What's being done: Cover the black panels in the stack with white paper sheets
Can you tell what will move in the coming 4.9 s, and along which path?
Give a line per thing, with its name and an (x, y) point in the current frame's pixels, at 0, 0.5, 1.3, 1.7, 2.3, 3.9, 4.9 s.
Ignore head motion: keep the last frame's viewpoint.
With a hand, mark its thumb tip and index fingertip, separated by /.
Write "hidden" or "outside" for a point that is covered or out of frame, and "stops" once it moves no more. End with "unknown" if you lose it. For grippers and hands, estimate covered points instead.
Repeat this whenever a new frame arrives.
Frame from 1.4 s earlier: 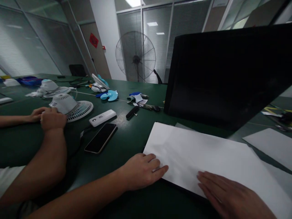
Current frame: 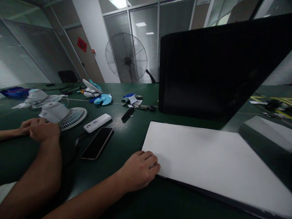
flat black screen panel: hidden hidden hidden (214, 168) (214, 168) (239, 191) outside
translucent white sheet: (245, 143) (225, 156) (215, 158) (207, 158) (205, 154) outside outside
left hand: (156, 173)/(159, 167) (158, 172)/(160, 167) (155, 173)/(163, 162) (151, 171)/(157, 147) (149, 172)/(156, 148) (173, 194)/(183, 193) outside

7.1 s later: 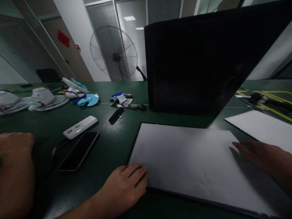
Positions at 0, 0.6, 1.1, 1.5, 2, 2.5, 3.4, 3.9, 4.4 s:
opaque white sheet: hidden hidden hidden hidden hidden hidden hidden outside (289, 146)
translucent white sheet: hidden hidden outside outside outside (259, 155) (211, 167) (196, 163) (196, 163)
translucent white sheet: (265, 129) (256, 142) (251, 150) (207, 165) (196, 161) (192, 159) hidden hidden hidden
left hand: (146, 183)/(147, 178) (141, 183)/(143, 174) (140, 182)/(142, 174) (147, 180)/(142, 178) (146, 182)/(144, 186) (146, 181)/(151, 180) (149, 180)/(151, 180) (147, 185)/(148, 185) (145, 183)/(148, 182)

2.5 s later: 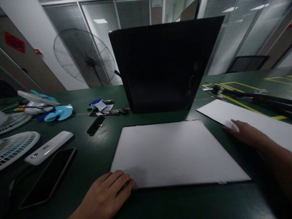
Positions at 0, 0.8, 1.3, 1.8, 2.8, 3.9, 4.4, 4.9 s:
flat black screen panel: (169, 152) hidden hidden hidden hidden hidden hidden (239, 170)
opaque white sheet: hidden hidden (239, 122) (234, 124) (175, 155) (172, 154) (172, 155) (239, 164)
translucent white sheet: (204, 136) (178, 155) (171, 155) stops
left hand: (128, 185)/(134, 183) (130, 184)/(134, 183) (128, 189)/(131, 188) (127, 187)/(131, 186) (128, 185)/(133, 182) (122, 185)/(126, 164) (126, 186)/(129, 188) (180, 183)/(183, 172)

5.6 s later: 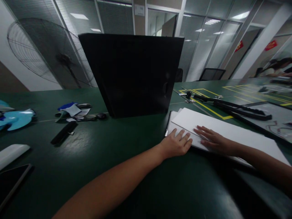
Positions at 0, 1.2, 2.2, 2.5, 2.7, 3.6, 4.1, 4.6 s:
flat black screen panel: (219, 140) (183, 167) (148, 156) (148, 156) (148, 156) hidden hidden hidden
opaque white sheet: (224, 135) (222, 128) (138, 160) (147, 156) stops
translucent white sheet: (141, 158) (141, 158) (141, 158) (196, 120) (201, 121) (156, 152) (152, 157) (154, 157)
left hand: (188, 146)/(191, 140) (141, 194)/(143, 186) (93, 197)/(98, 193) (93, 195)/(101, 186) (92, 195)/(105, 183) (99, 195)/(95, 195) (93, 196)/(101, 191) (90, 196)/(96, 183)
right hand: (202, 142)/(195, 131) (195, 128)/(193, 127) (124, 195)/(123, 182) (182, 124)/(183, 118) (187, 125)/(187, 122) (136, 184)/(131, 176) (131, 194)/(122, 184) (133, 191)/(122, 182)

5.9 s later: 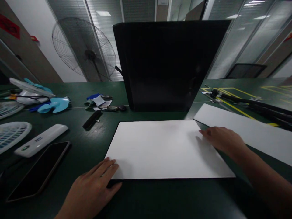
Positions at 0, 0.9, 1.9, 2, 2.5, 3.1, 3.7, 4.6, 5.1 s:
translucent white sheet: (246, 130) (228, 127) (169, 149) (169, 149) (165, 151) (160, 151) (159, 149) stops
translucent white sheet: hidden (238, 129) (238, 129) (238, 129) (238, 129) (238, 129) (238, 129) (250, 131) (223, 137)
left hand: (114, 178)/(118, 167) (111, 180)/(118, 168) (113, 181)/(121, 165) (113, 181)/(120, 165) (114, 182)/(118, 164) (116, 179)/(117, 158) (116, 177)/(117, 156) (113, 177)/(118, 162) (114, 177)/(118, 158)
right hand: (203, 130)/(208, 135) (203, 130)/(204, 130) (162, 185)/(148, 169) (167, 171)/(155, 155) (187, 125)/(185, 119) (217, 186)/(196, 147) (215, 181)/(200, 150) (223, 132)/(224, 127) unknown

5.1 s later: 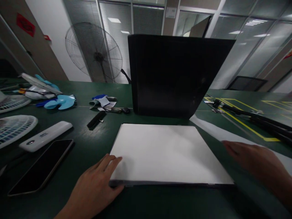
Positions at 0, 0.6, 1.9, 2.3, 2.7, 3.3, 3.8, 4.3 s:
flat black screen panel: hidden hidden hidden hidden (283, 177) (221, 182) (163, 159) (160, 159)
translucent white sheet: (224, 147) (171, 155) (182, 162) (250, 184) (289, 175) (278, 155) (248, 149) (165, 162)
left hand: (116, 180)/(121, 160) (113, 181)/(122, 162) (127, 190)/(128, 181) (185, 175)/(185, 169) (225, 150)/(233, 143) (164, 180)/(176, 174) (109, 190)/(130, 179) (116, 190)/(125, 184)

